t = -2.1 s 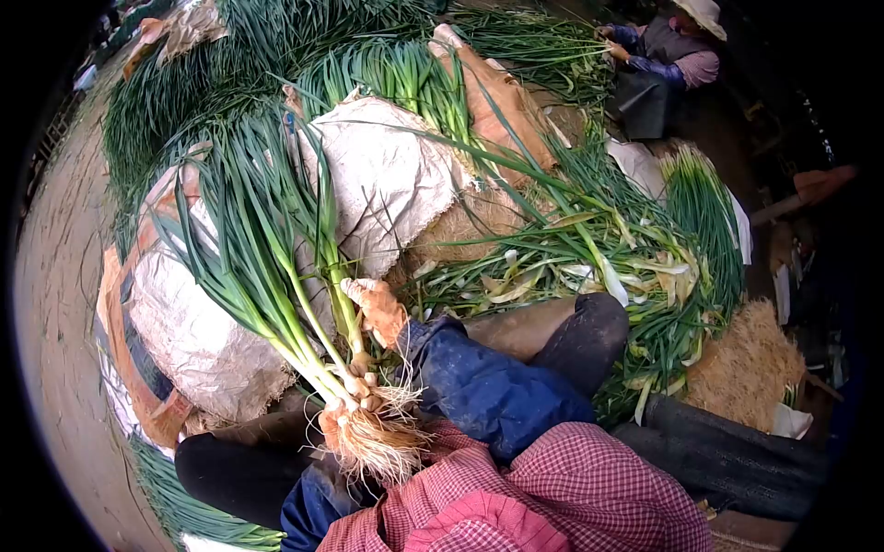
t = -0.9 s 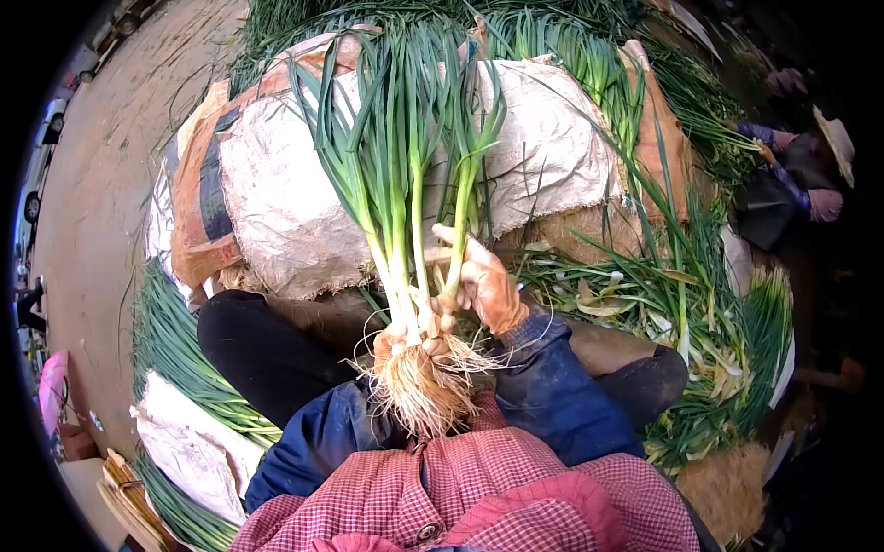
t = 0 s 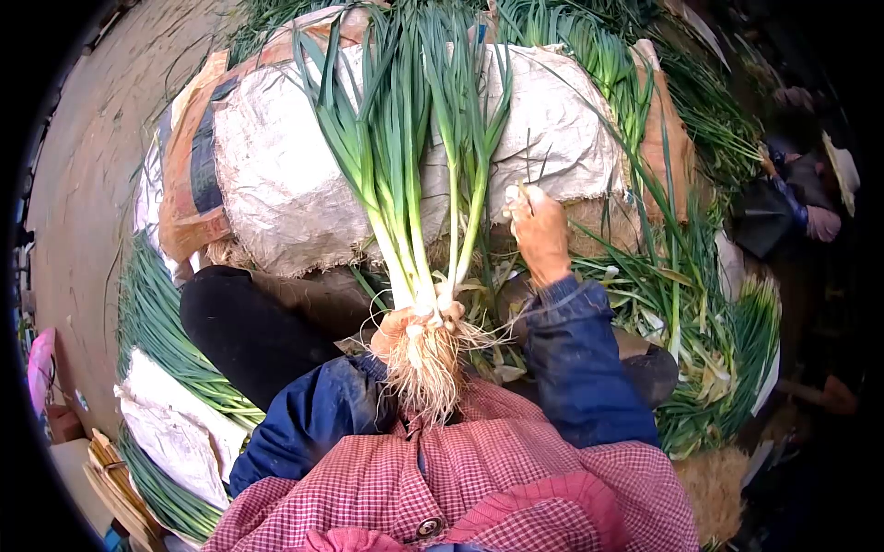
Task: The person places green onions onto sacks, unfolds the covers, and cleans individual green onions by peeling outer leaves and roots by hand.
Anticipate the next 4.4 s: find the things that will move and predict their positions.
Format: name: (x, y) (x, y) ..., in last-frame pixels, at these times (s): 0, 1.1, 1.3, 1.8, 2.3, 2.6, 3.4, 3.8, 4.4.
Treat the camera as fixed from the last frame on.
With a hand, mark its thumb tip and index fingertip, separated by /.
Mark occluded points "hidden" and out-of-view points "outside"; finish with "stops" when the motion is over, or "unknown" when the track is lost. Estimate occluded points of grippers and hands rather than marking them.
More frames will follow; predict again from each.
thick bunch of green onions: (410, 204) (415, 213) (416, 208) (385, 188) (401, 201) stops
left hand: (424, 312)/(450, 290) (412, 315)/(445, 308) (417, 319)/(462, 289) (412, 305)/(439, 272) (430, 309)/(446, 289) (418, 307)/(440, 290) (411, 310)/(437, 298) (393, 309)/(437, 294) (373, 314)/(412, 304)
right hand: (515, 194)/(512, 206) (451, 287)/(449, 284) (453, 298)/(454, 302) (467, 192)/(482, 184) (476, 234)/(480, 237) (499, 283)/(480, 277) (520, 251)/(505, 244) (492, 261)/(481, 258) (519, 312)/(499, 311)

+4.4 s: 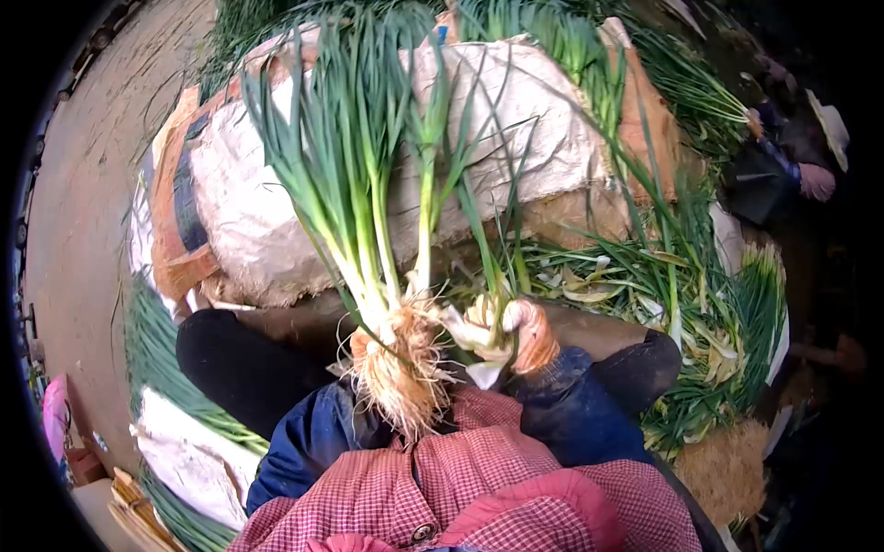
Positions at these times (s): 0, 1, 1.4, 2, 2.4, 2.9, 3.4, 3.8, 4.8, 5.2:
thick bunch of green onions: (366, 221) (344, 222) (373, 237) (340, 240) (366, 241) (322, 257) (320, 275) (345, 282) (339, 294) (335, 304)
left hand: (358, 337)/(395, 322) (381, 344)/(417, 299) (388, 337)/(420, 314) (376, 353)/(409, 311) (381, 345)/(411, 327) (324, 406)/(358, 384) (299, 414)/(359, 359) (346, 408)/(398, 345) (322, 390)/(364, 368) (301, 387)/(348, 365)
right hand: (500, 321)/(479, 322) (481, 364)/(470, 354) (474, 304)/(469, 297) (505, 253)/(497, 256) (478, 226)/(480, 202) (435, 182)/(452, 139) (507, 202)/(507, 170) (499, 328)/(495, 322) (409, 426)/(386, 392) (453, 417)/(440, 360)

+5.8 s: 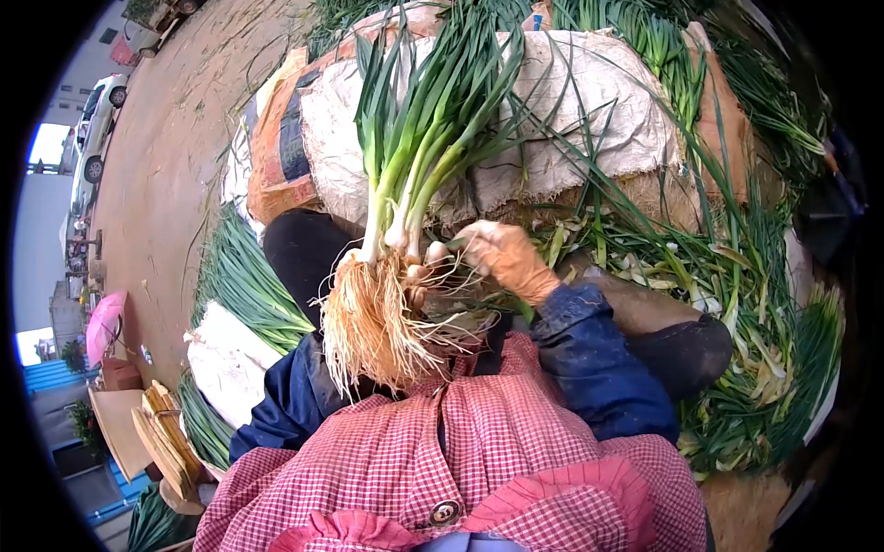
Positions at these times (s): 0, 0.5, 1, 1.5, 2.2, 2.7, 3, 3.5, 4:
thick bunch of green onions: (410, 179) (399, 168) (284, 282) (170, 356) (218, 470) (197, 454) (211, 435) (204, 411) (204, 411)
left hand: (357, 250)/(408, 238) (371, 294)/(410, 275) (342, 438)/(334, 387) (259, 413)/(232, 381) (273, 482)/(280, 482) (271, 466)/(236, 455) (271, 427)/(262, 413) (265, 416)/(253, 409) (238, 385)/(229, 378)
right hand: (467, 242)/(461, 241) (471, 208)/(442, 210) (453, 158)/(417, 158) (217, 134)/(238, 131) (265, 211)/(271, 194) (436, 84)/(444, 88) (407, 125)/(416, 125) (408, 170)/(420, 170) (493, 190)/(505, 177)

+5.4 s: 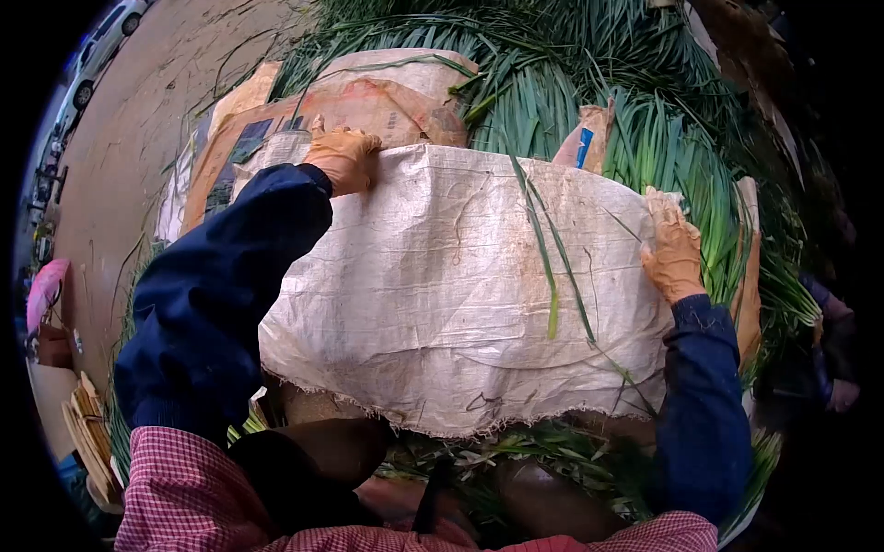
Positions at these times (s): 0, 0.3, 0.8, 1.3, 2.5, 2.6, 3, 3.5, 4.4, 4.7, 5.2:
white sack with yellow printed side: (463, 283) (438, 330) (288, 124) hidden (156, 406) stops
orange sack with dark stripe: (325, 124) (325, 124) (325, 124) (325, 124) (325, 124) (325, 124) (291, 218) (249, 149) (148, 237) stops
beige sack with blue lettering: (401, 66) (401, 66) (401, 66) (401, 66) (401, 66) (401, 66) (401, 66) (401, 66) (354, 140) (526, 192) (508, 230)
tan sack with blue edge: (242, 97) (242, 97) (242, 97) (242, 97) (242, 97) (242, 97) (242, 97) (242, 97) (242, 97) (242, 97) (267, 129)
left hand: (361, 173)/(372, 155) (258, 315)/(262, 288) unknown
right hand: (651, 244)/(656, 199) (647, 249)/(648, 230) unknown

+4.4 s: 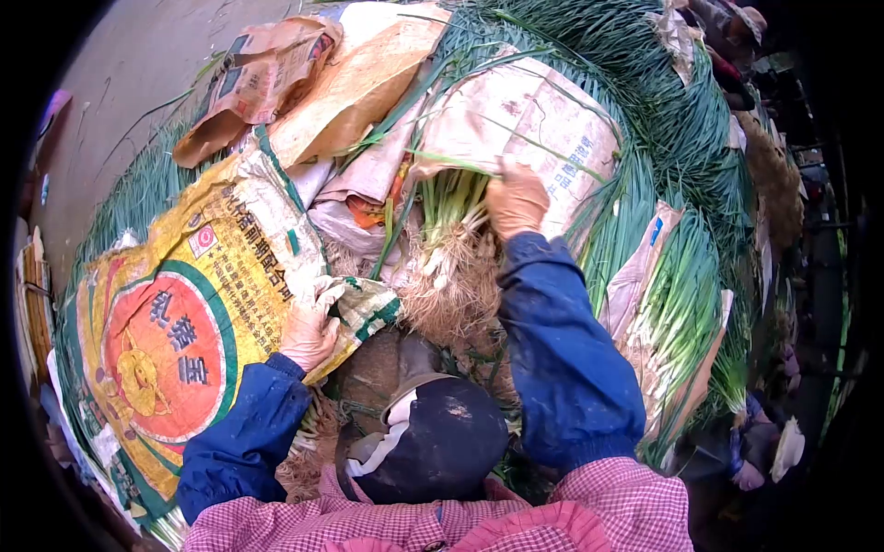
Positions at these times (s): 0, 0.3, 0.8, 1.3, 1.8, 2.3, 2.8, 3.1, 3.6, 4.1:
beige sack with blue lettering: (522, 135) (618, 241) (620, 265) (619, 253) (620, 261) (614, 260) (613, 258) (634, 278) (641, 354) (664, 380)
tan sack with blue edge: (359, 83) (359, 83) (430, 63) (343, 6) (332, 38) stops
large pile of green onions: (453, 221) (453, 221) (453, 221) (453, 221) (453, 221) (453, 221) (520, 189) (543, 198) (585, 247) (638, 310)
left hand: (333, 322)/(341, 291) (414, 283)/(423, 249) (456, 85)/(454, 106) (183, 3)/(174, 7) (481, 373)/(487, 358) (233, 154)/(232, 149) (472, 197)/(415, 172) (499, 214)/(479, 206) (542, 288)/(504, 236) (612, 365)/(596, 306)
right hand: (505, 178)/(501, 166) (674, 326)/(671, 314) (669, 392)/(659, 384) (612, 368)/(616, 352) (520, 377)/(522, 370) (645, 310)/(659, 303) (660, 298)/(657, 295) (691, 319)/(687, 310) (699, 405)/(703, 394) (688, 443)/(689, 442)

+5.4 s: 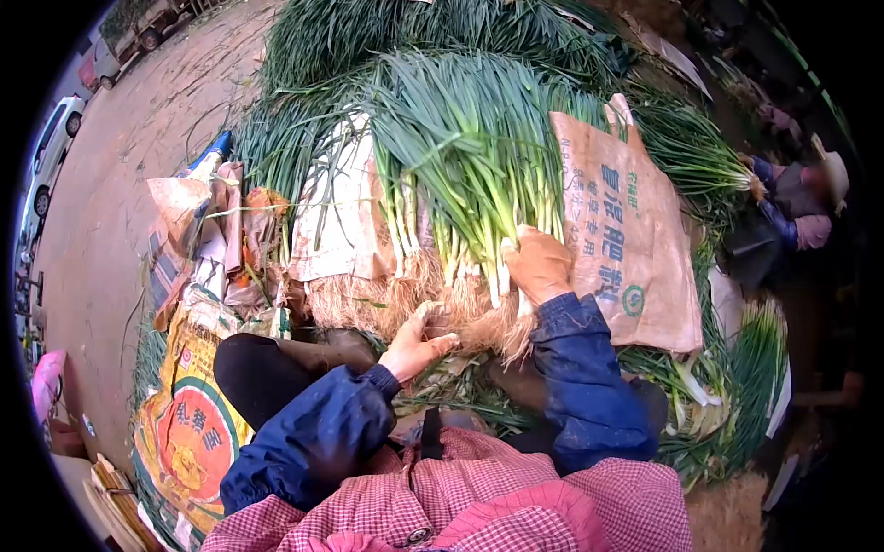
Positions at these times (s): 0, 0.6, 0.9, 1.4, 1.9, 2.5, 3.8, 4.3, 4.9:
small bunch of green onions: (490, 214) (415, 275) (427, 265) (452, 299) (455, 280) (437, 287) (453, 288) (361, 253) (443, 274)
left hand: (455, 339)/(448, 311) (413, 380)/(411, 368) (426, 353)/(423, 340) (450, 408)/(469, 393) (449, 362)/(458, 352) (427, 367)/(443, 368) (456, 391)/(469, 385) (380, 370)/(377, 316) (458, 366)/(461, 363)
right hand: (505, 242)/(521, 238) (429, 333)/(441, 329) (585, 374)/(567, 359) (475, 295)/(457, 296) (524, 381)/(513, 384) (487, 338)/(474, 329) (534, 340)/(562, 298) (592, 295)/(611, 284) (497, 327)/(496, 314)

